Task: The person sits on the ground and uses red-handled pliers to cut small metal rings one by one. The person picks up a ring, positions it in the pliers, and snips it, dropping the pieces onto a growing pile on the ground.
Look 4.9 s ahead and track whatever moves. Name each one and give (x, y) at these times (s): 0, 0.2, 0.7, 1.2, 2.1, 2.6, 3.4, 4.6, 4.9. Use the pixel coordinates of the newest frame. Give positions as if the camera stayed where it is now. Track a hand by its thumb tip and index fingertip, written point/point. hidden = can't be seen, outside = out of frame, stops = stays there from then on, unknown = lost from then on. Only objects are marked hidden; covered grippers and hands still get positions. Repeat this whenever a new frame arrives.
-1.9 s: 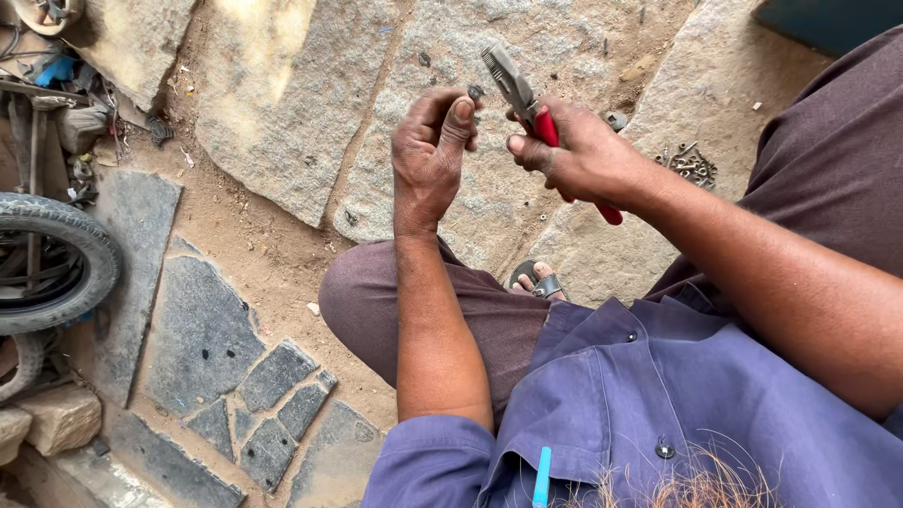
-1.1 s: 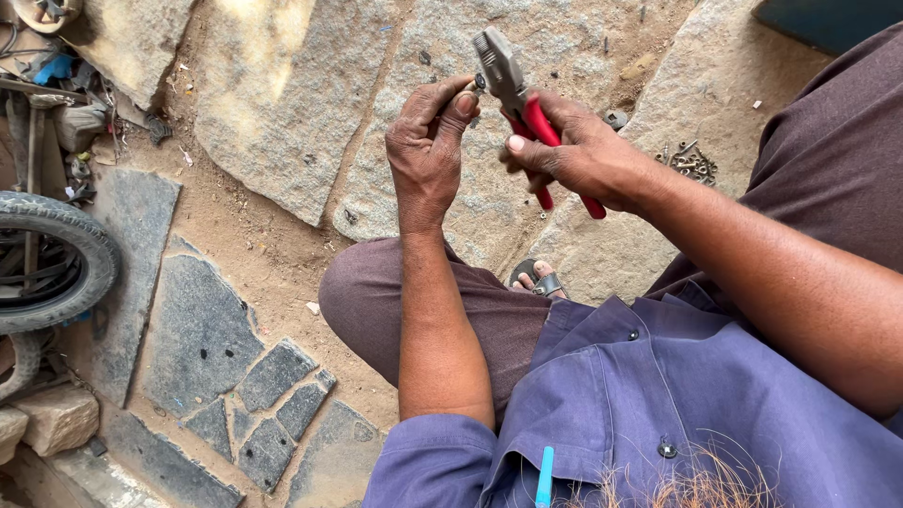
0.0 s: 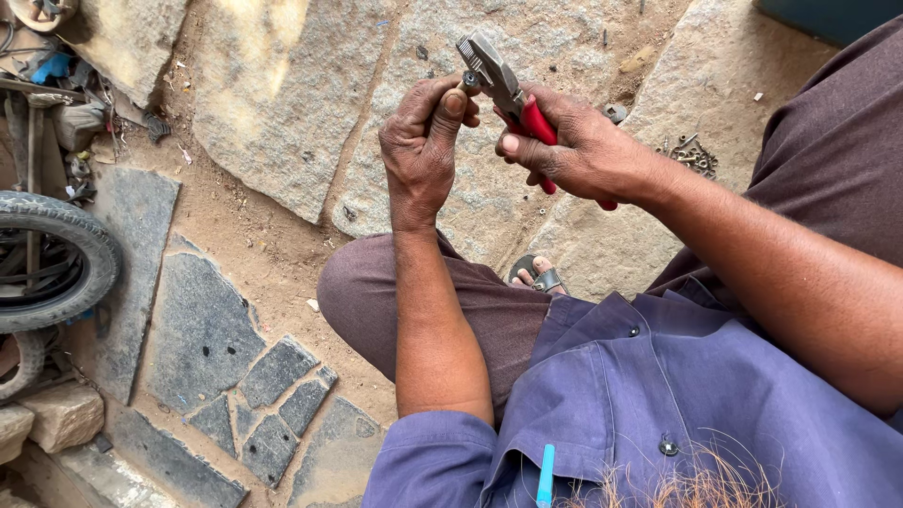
red-handled pliers: (528, 119) (531, 113) (533, 117) (535, 118) (537, 113) (558, 85) (534, 118) (564, 85) (537, 106)
small metal stem with black rubber ring: (467, 82) (476, 86) (482, 84) (482, 84) (482, 87) (471, 72) (479, 82) (487, 79) (479, 79)
left hand: (461, 98)/(471, 81) (471, 98)/(472, 81) (483, 98)/(477, 79) (483, 97)/(477, 77) (479, 100)/(489, 81) (461, 92)/(484, 113) (464, 95)/(491, 102) (468, 92)/(484, 120) (464, 94)/(487, 97)
right hand: (503, 145)/(507, 118) (502, 143)/(500, 93) (505, 143)/(509, 124) (507, 140)/(512, 133) (507, 138)/(515, 110) (530, 108)/(550, 89) (503, 140)/(517, 142) (531, 103)/(551, 76) (511, 132)/(520, 118)

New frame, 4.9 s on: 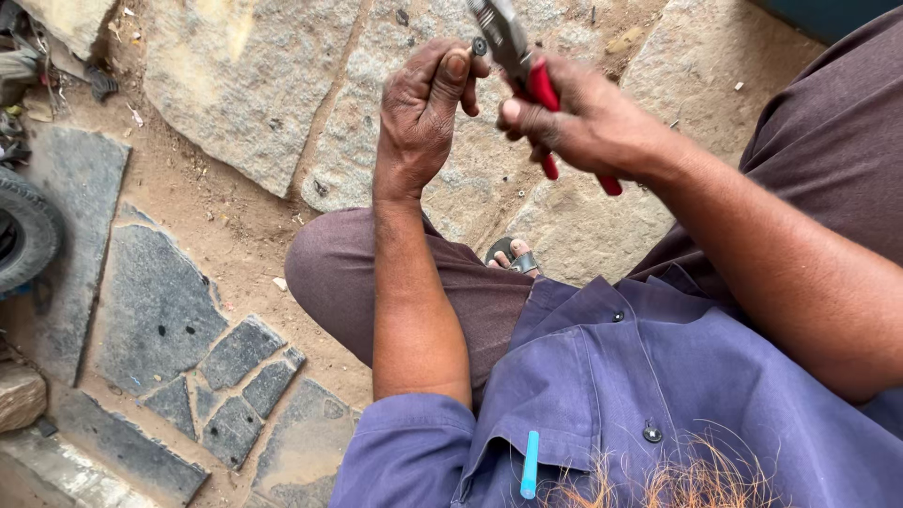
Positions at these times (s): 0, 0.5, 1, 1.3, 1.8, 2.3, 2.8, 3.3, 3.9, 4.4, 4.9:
red-handled pliers: (535, 83) (537, 97) (533, 87) (542, 84) (561, 59) (538, 85) (557, 64) (534, 93) (537, 78) (535, 91) (530, 101)
small metal stem with black rubber ring: (477, 49) (481, 51) (483, 56) (488, 57) (476, 49) (484, 54) (476, 49) (482, 52) (473, 48) (489, 57) (464, 35)
left hand: (461, 63)/(484, 70) (472, 68)/(485, 56) (472, 71)/(490, 77) (475, 72)/(493, 78) (467, 71)/(483, 78) (477, 72)/(479, 50) (477, 65)/(478, 50) (489, 69)/(477, 44) (477, 71)/(485, 71) (491, 70)/(486, 70) (473, 53)/(466, 44)
right hand: (507, 109)/(516, 96) (493, 114)/(507, 126) (503, 117)/(508, 101) (509, 116)/(517, 82) (524, 78)/(557, 66) (504, 112)/(519, 84) (521, 83)/(546, 40) (506, 117)/(513, 107) (510, 99)/(520, 75) (505, 121)/(515, 111) (505, 125)/(508, 109)

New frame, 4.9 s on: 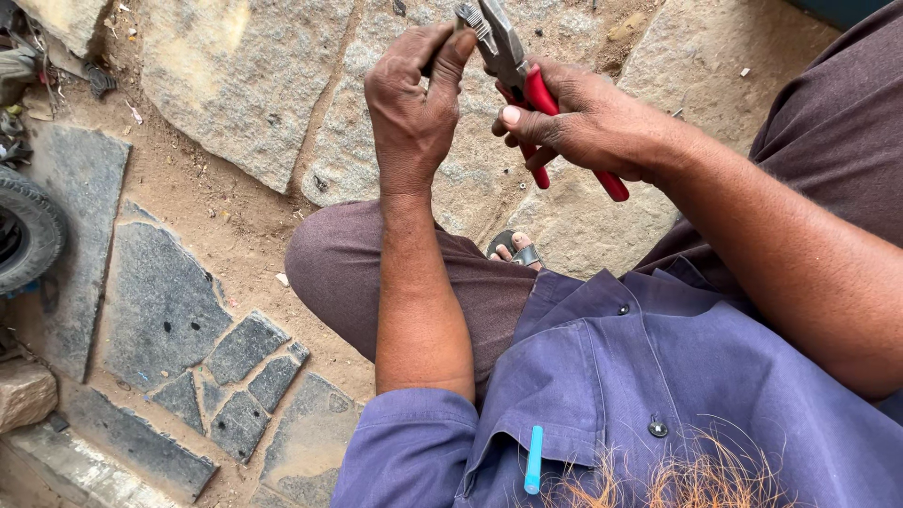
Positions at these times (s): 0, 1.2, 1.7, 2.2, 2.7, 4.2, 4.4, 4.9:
red-handled pliers: (532, 92) (553, 59) (538, 72) (555, 60) (547, 71) (540, 76) (544, 75) (535, 80)
small metal stem with black rubber ring: (463, 24) (470, 32) (484, 37) (483, 24) (490, 32) (487, 42) (493, 42) (483, 43)
left hand: (473, 43)/(466, 34) (480, 47)/(473, 28) (486, 55)/(475, 34) (485, 44)/(479, 28) (487, 49)/(479, 31) (474, 54)/(487, 67) (479, 55)/(490, 68) (474, 45)/(477, 81)
right hand: (506, 118)/(509, 101) (520, 82)/(539, 64) (506, 101)/(511, 59) (520, 74)/(544, 49) (518, 91)/(544, 79) (508, 111)/(508, 72) (508, 105)/(522, 54) (497, 108)/(501, 84)

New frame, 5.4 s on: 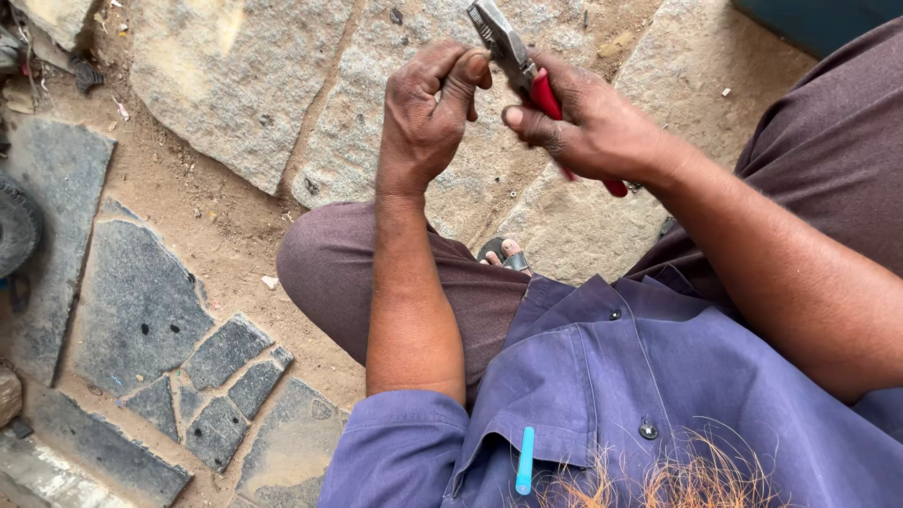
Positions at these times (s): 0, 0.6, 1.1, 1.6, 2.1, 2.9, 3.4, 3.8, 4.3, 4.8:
red-handled pliers: (539, 89) (542, 97) (558, 79) (543, 91) (554, 80) (535, 91) (539, 94) (544, 89) (571, 63) (533, 99)
small metal stem with black rubber ring: (490, 54) (490, 51) (491, 46) (489, 61) (468, 41) (484, 50) (488, 55) (490, 53) (473, 33) (476, 33)
left hand: (481, 62)/(485, 82) (477, 59)/(482, 85) (462, 56)/(480, 94) (472, 60)/(493, 84) (452, 47)/(471, 79) (472, 55)/(488, 84) (473, 54)/(483, 90) (467, 53)/(479, 92) (479, 43)/(472, 31) (481, 42)/(475, 23)
right hand: (511, 121)/(511, 67) (510, 114)/(519, 96) (521, 95)/(543, 44) (503, 121)/(505, 62) (523, 99)/(551, 49) (503, 117)/(506, 76) (508, 119)/(523, 93) (515, 109)/(535, 88) (538, 72)/(539, 45) (506, 120)/(502, 95)

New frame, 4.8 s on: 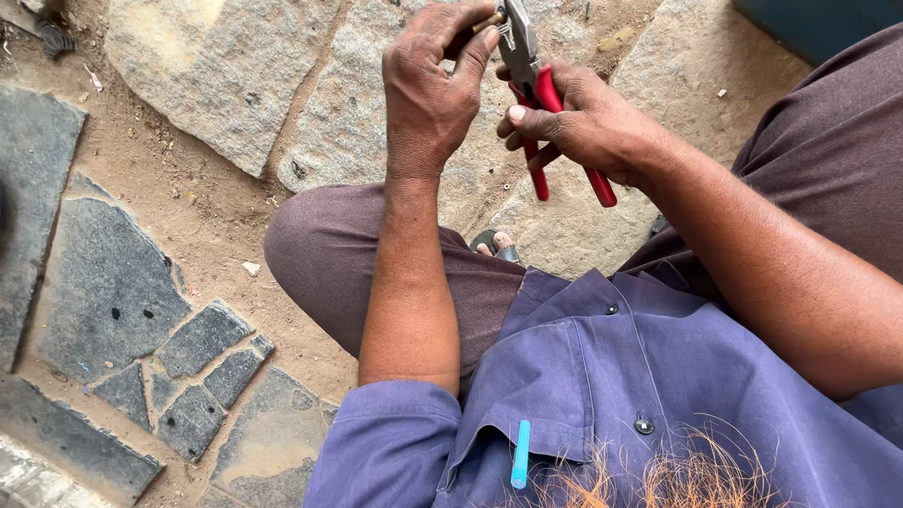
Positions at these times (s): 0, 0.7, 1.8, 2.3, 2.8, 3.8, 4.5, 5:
red-handled pliers: (540, 93) (541, 91) (551, 99) (550, 103) (550, 97) (555, 98) stops
left hand: (492, 31)/(487, 11) (478, 17)/(476, 32) (498, 27)/(490, 42) (494, 32)/(490, 35) (483, 34)/(505, 73) (485, 24)/(508, 62) (497, 27)/(506, 46) (501, 26)/(502, 37)
right hand: (513, 113)/(508, 88) (506, 109)/(501, 79) (530, 121)/(532, 83) (529, 125)/(532, 110) (530, 121)/(545, 77) (533, 120)/(543, 89) (536, 115)/(539, 84) (537, 117)/(541, 93)

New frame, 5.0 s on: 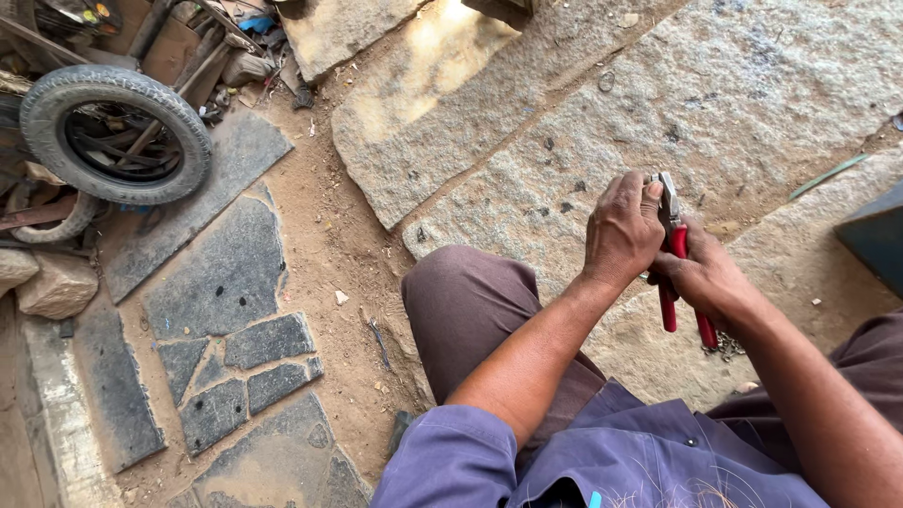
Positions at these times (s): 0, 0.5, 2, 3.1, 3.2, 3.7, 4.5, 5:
small metal stem with black rubber ring: (653, 179) hidden hidden hidden hidden (652, 189) (631, 158) (652, 173)
left hand: (653, 183)/(645, 191) (651, 181)/(647, 202) (652, 180)/(647, 203) (641, 174)/(637, 194) (642, 171)/(638, 193) (650, 179)/(644, 187) (623, 153)/(629, 169) (644, 172)/(643, 172)
right hand: (653, 253)/(658, 239) (658, 254)/(671, 236) (658, 254)/(672, 229) (651, 254)/(670, 231) (650, 253)/(668, 233) (651, 252)/(665, 225) stops

